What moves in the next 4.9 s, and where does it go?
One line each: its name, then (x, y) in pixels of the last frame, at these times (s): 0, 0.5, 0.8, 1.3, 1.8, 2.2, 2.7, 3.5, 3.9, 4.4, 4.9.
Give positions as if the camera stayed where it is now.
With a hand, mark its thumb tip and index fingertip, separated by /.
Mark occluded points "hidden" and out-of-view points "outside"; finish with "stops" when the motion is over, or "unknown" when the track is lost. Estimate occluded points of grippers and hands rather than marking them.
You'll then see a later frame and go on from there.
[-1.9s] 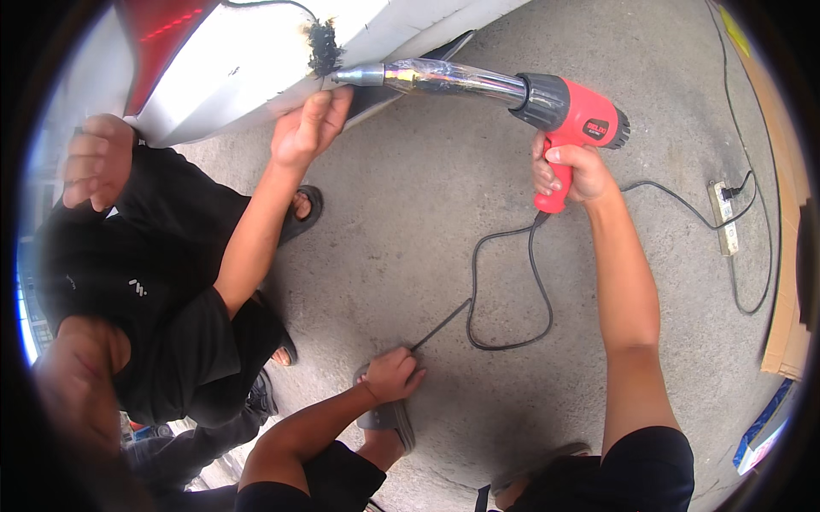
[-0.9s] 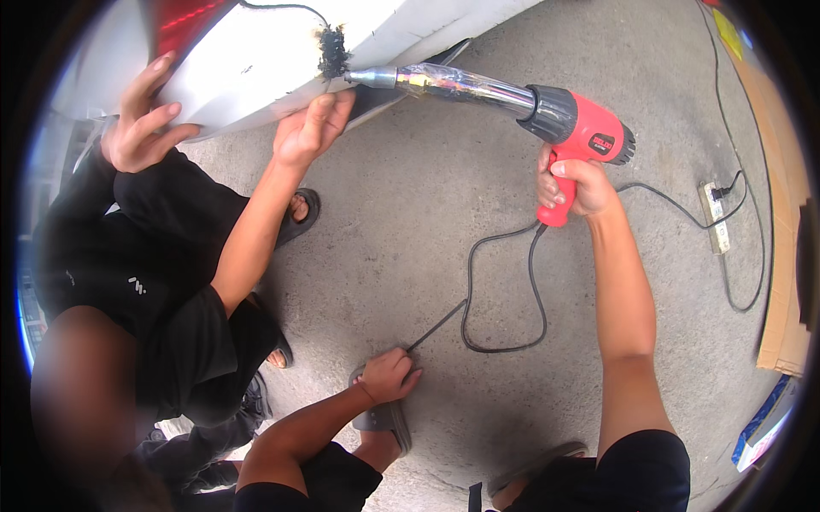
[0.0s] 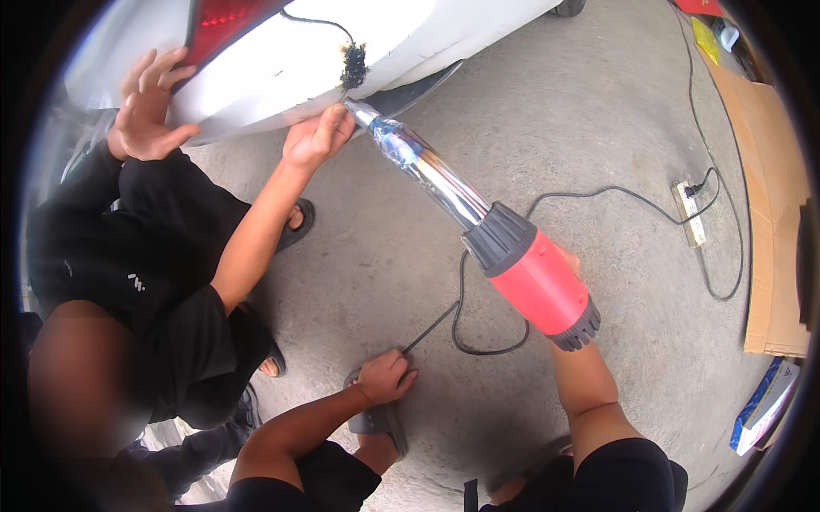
red heat gun with metal nozzle: (512, 256) (507, 244) (512, 245) (548, 172) (541, 166) (534, 129) (554, 120) (561, 110) (549, 110) (553, 112) (550, 123)
right hand: (506, 266)/(513, 245) (496, 265)/(509, 246) (501, 268)/(509, 250) (524, 211)/(513, 207) (517, 207)/(504, 203) (516, 173)/(501, 171) (535, 160)/(522, 159) (546, 153)/(533, 151) (537, 155)/(526, 153) (540, 157)/(528, 154) (535, 165)/(523, 164)

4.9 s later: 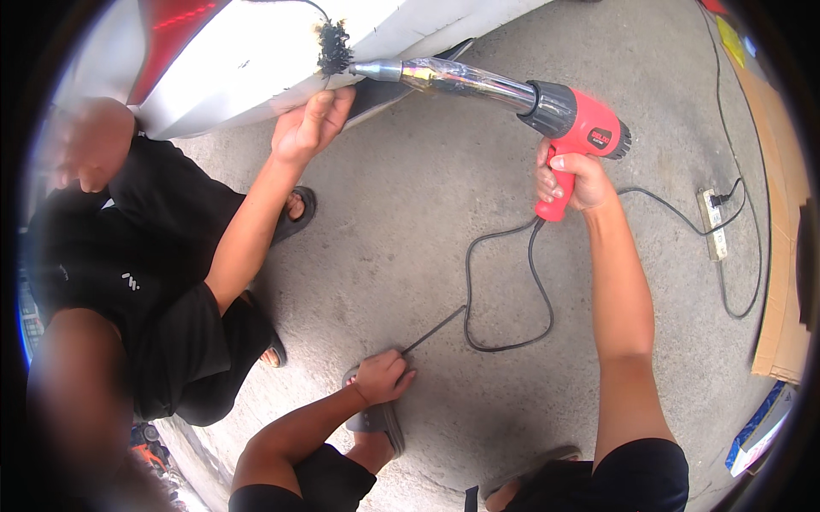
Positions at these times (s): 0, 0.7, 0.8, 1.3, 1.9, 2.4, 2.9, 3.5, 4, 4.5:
red heat gun with metal nozzle: (573, 115) (572, 127) (564, 121) (558, 128) (577, 140) (567, 150) (561, 145) (578, 151) stops
right hand: (554, 162)/(541, 160) (551, 174)/(538, 172) (544, 170)/(531, 169) (541, 174)/(528, 173) (552, 184)/(538, 178) (549, 189)/(535, 183) (546, 186)/(534, 180) (553, 190)/(539, 183) (556, 188)/(542, 181) (561, 177)/(549, 172)

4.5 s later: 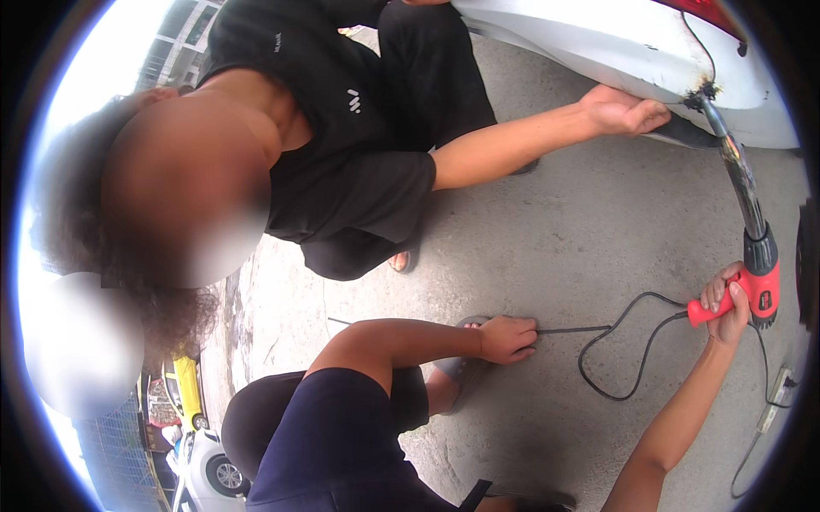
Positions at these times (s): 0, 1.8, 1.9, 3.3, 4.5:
red heat gun with metal nozzle: (761, 270) (762, 238) (757, 224) stops
thin black plastic welding rod: (551, 332) (545, 316) (542, 313) (608, 339) (542, 406)
left hand: (530, 353)/(523, 342) (510, 334)/(517, 324) (509, 334)/(517, 322) (605, 344)/(612, 336) (266, 394)/(273, 363)
right hand: (732, 281)/(726, 271) (749, 239)/(744, 241) (743, 221)/(737, 223) (626, 499)/(630, 505) outside

